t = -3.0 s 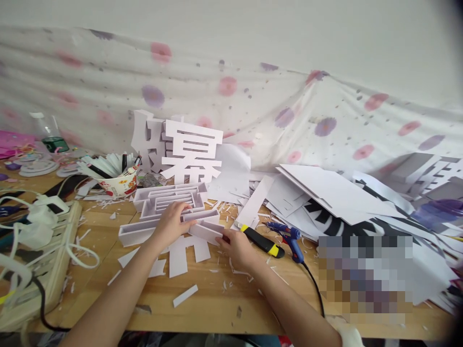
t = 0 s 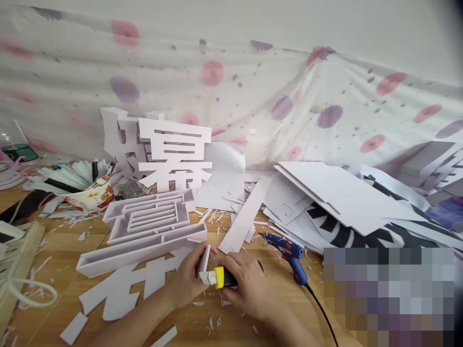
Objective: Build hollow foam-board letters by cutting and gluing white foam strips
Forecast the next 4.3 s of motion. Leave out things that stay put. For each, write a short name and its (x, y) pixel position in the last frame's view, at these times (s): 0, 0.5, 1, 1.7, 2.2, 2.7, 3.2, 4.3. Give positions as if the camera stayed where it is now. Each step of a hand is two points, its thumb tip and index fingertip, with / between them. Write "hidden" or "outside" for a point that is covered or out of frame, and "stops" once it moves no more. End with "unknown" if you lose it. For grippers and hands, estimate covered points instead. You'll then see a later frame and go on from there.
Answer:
short white foam strip: (204, 261) (206, 264) (206, 266) (207, 267) (208, 270) (209, 280) (185, 286) (187, 255)
black and yellow utility knife: (228, 278) (229, 282) (234, 267) (234, 265) (234, 265) (244, 251) (241, 247) (247, 260)
left hand: (215, 280)/(215, 257) (216, 280)/(211, 264) (210, 275)/(212, 264) (208, 278)/(215, 263) (208, 278)/(217, 261) (210, 293)/(215, 279) (191, 235)/(216, 284) (168, 248)/(169, 243)
right hand: (223, 286)/(216, 272) (226, 283)/(222, 277) (230, 272)/(227, 269) (230, 269)/(229, 267) (229, 265)/(229, 264) (239, 254)/(237, 250) (234, 244)/(233, 238) (206, 263)/(206, 270)

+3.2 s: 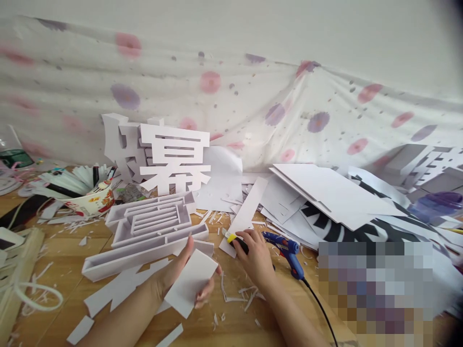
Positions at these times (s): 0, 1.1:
short white foam strip: (191, 282) (191, 255)
black and yellow utility knife: (242, 245) (248, 257)
left hand: (195, 235)/(221, 279) (172, 248)/(172, 244)
right hand: (235, 243)/(234, 237) (209, 262)/(209, 268)

